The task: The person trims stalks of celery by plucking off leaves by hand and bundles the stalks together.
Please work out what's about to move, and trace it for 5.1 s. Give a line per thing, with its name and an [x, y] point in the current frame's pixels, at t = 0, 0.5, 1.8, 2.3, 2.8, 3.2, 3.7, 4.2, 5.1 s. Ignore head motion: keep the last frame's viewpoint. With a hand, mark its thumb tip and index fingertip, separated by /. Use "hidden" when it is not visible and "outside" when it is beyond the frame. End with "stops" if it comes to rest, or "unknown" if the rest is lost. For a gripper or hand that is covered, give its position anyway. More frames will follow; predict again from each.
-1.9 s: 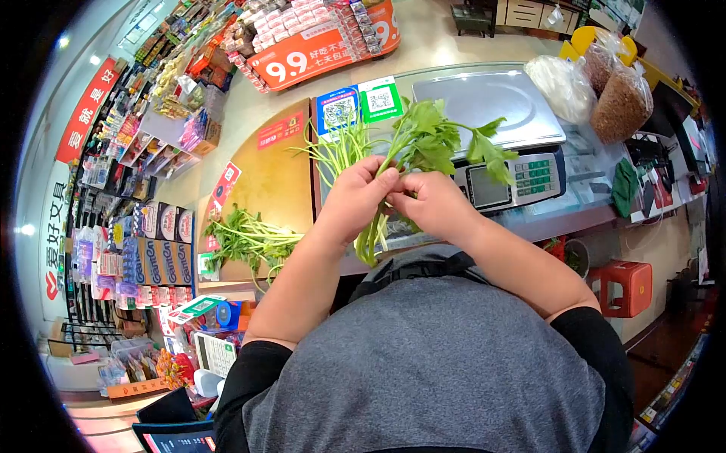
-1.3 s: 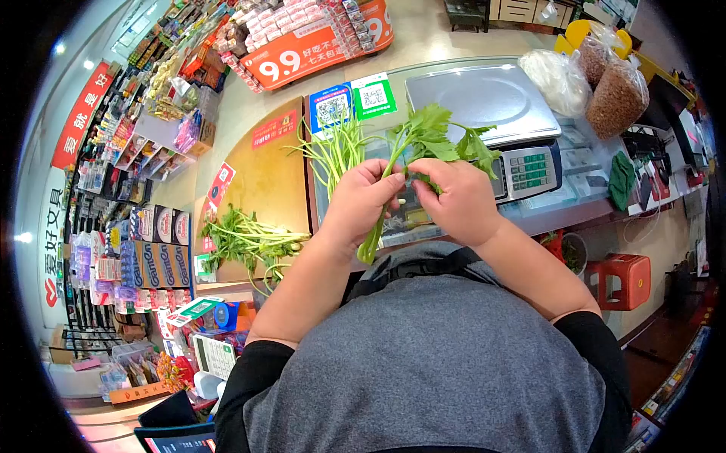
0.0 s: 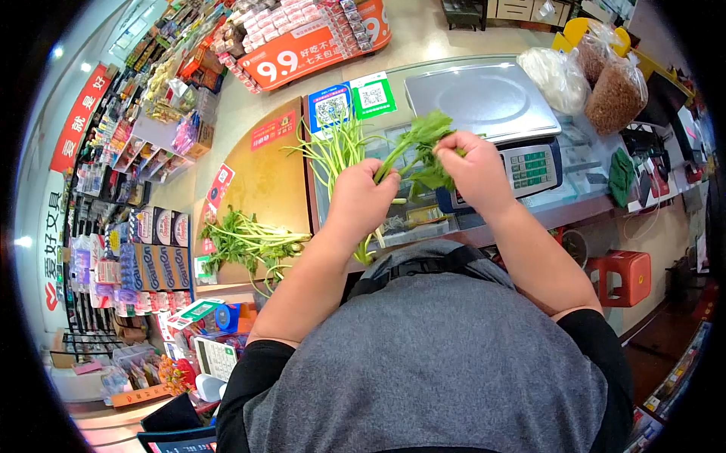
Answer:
leafy celery stalks: [388, 165] [392, 162] [392, 161] [414, 175] [419, 180] [421, 179] [417, 177] [416, 173] [425, 180]
handful of celery leaves: hidden hidden [518, 150] hidden hidden hidden hidden hidden [509, 172]
left hand: [396, 177]/[388, 182] [397, 176]/[396, 179] [395, 168]/[388, 177] [409, 186]/[400, 186] [412, 193]/[405, 191] [414, 193]/[406, 193] [414, 188]/[404, 191] [410, 182]/[400, 187] [418, 193]/[407, 195]
right hand: [442, 155]/[438, 154] [410, 189]/[406, 184] [523, 130]/[517, 127] [455, 144]/[450, 139] [449, 169]/[449, 168] [450, 168]/[449, 166] [465, 144]/[466, 147] [443, 168]/[439, 159] [451, 169]/[454, 168]

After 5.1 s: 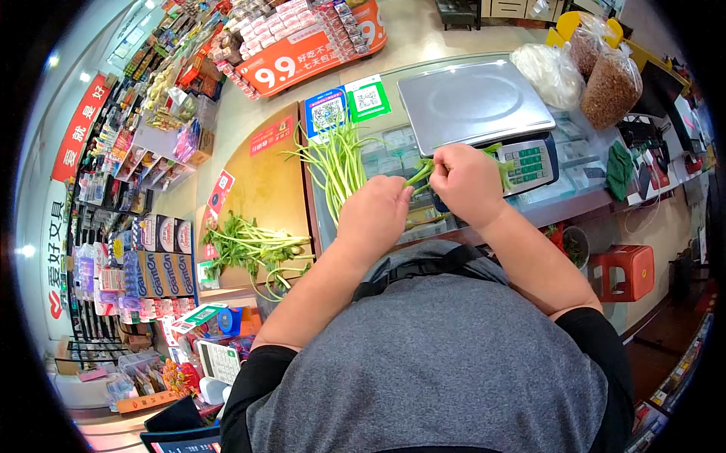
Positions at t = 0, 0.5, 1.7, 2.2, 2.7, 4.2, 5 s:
leafy celery stalks: [415, 179] [408, 197] [412, 206] [412, 202] [421, 226] [420, 238] [423, 240]
handful of celery leaves: [499, 168] [502, 168] hidden [476, 190] [487, 207] [489, 207] [489, 169]
left hand: [409, 192]/[398, 195] [389, 215]/[391, 198] [392, 223]/[400, 206] [387, 220]/[395, 202] [395, 235]/[406, 218] [412, 183]/[414, 177] [413, 193]/[414, 188]
right hand: [441, 167]/[444, 166] [493, 139]/[487, 139] [443, 174]/[439, 171] [451, 167]/[440, 164] [465, 213]/[452, 219] [454, 159]/[444, 152] [441, 187]/[447, 185]

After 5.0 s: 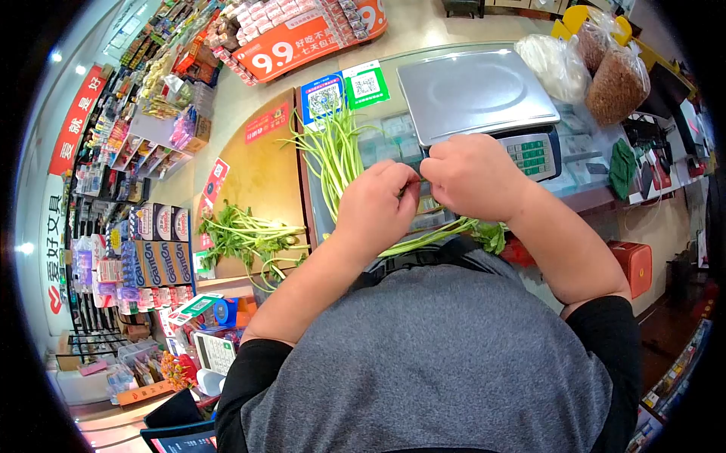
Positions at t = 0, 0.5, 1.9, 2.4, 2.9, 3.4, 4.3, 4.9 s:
leafy celery stalks: [420, 238] [419, 238] [432, 237] [441, 234] [433, 239] [446, 231] [435, 230] [430, 235]
handful of celery leaves: [491, 165] [491, 142] [504, 162] [513, 207] [521, 190] [528, 173] [507, 187] [497, 223]
left hand: [411, 188]/[411, 183] [401, 178]/[400, 175] [437, 191]/[433, 186] [460, 216]/[454, 214] [452, 205]/[446, 206] [468, 233]/[459, 220] [460, 168]/[460, 173] [459, 204]/[459, 203]
right hand: [439, 183]/[446, 182] [491, 110]/[491, 117] [509, 136]/[507, 139] [500, 184]/[495, 183] [468, 198]/[469, 197] [537, 155]/[536, 157] [499, 170]/[494, 158] [489, 203]/[479, 202]

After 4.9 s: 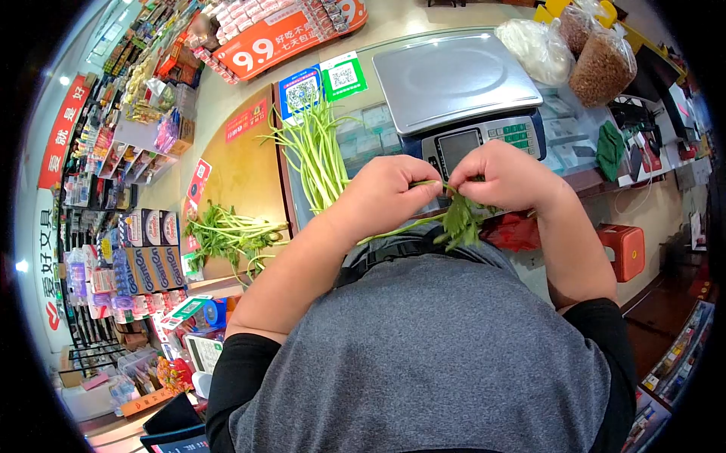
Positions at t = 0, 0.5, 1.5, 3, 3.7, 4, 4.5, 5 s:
leafy celery stalks: [406, 223] [406, 223] [404, 221] [406, 217] [413, 216] [421, 208] [410, 167] [405, 165]
handful of celery leaves: [476, 208] [478, 219] [474, 219] [461, 205] [474, 197] [480, 193] [490, 187] [452, 204]
left hand: [435, 190]/[436, 189] [436, 198]/[433, 201] [430, 196]/[429, 199] [417, 169]/[413, 169] [429, 168]/[430, 171] [440, 182]/[441, 185] [428, 165]/[428, 169] [418, 160]/[419, 166]
right hand: [467, 188]/[457, 187] [456, 207]/[448, 209] [452, 200]/[446, 202] [449, 180]/[445, 182] [485, 209]/[480, 199] [474, 198]/[472, 190] [482, 166]/[480, 158] [445, 176]/[442, 161]

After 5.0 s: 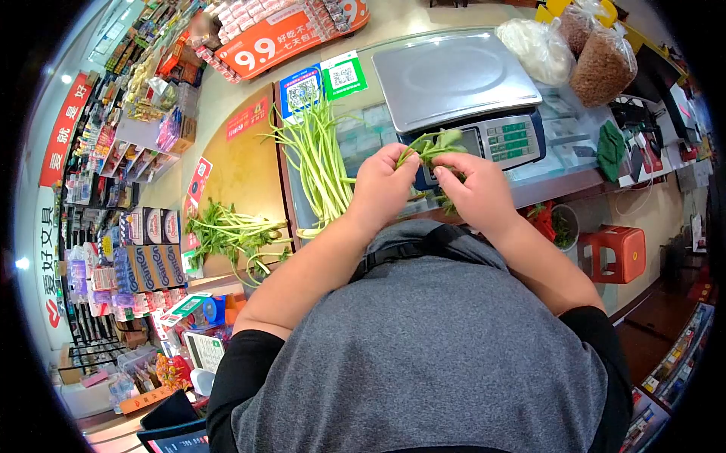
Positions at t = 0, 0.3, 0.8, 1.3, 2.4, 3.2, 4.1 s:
leafy celery stalks: [403, 162] [404, 162] [408, 167] [415, 169] [417, 169] [403, 164] [415, 167]
handful of celery leaves: [449, 202] [446, 199] [446, 204] [450, 189] [442, 198] [496, 158] [449, 188]
left hand: [416, 158]/[417, 163] [417, 161]/[420, 167] [421, 164]/[423, 172] [428, 171]/[427, 179] [427, 174]/[422, 178] [413, 162]/[414, 170] [424, 169]/[421, 173]
right hand: [442, 173]/[439, 158] [440, 164]/[434, 150] [438, 166]/[431, 170] [448, 153]/[450, 155] [438, 174]/[432, 177] [505, 133]/[501, 134] [445, 159]/[446, 155]

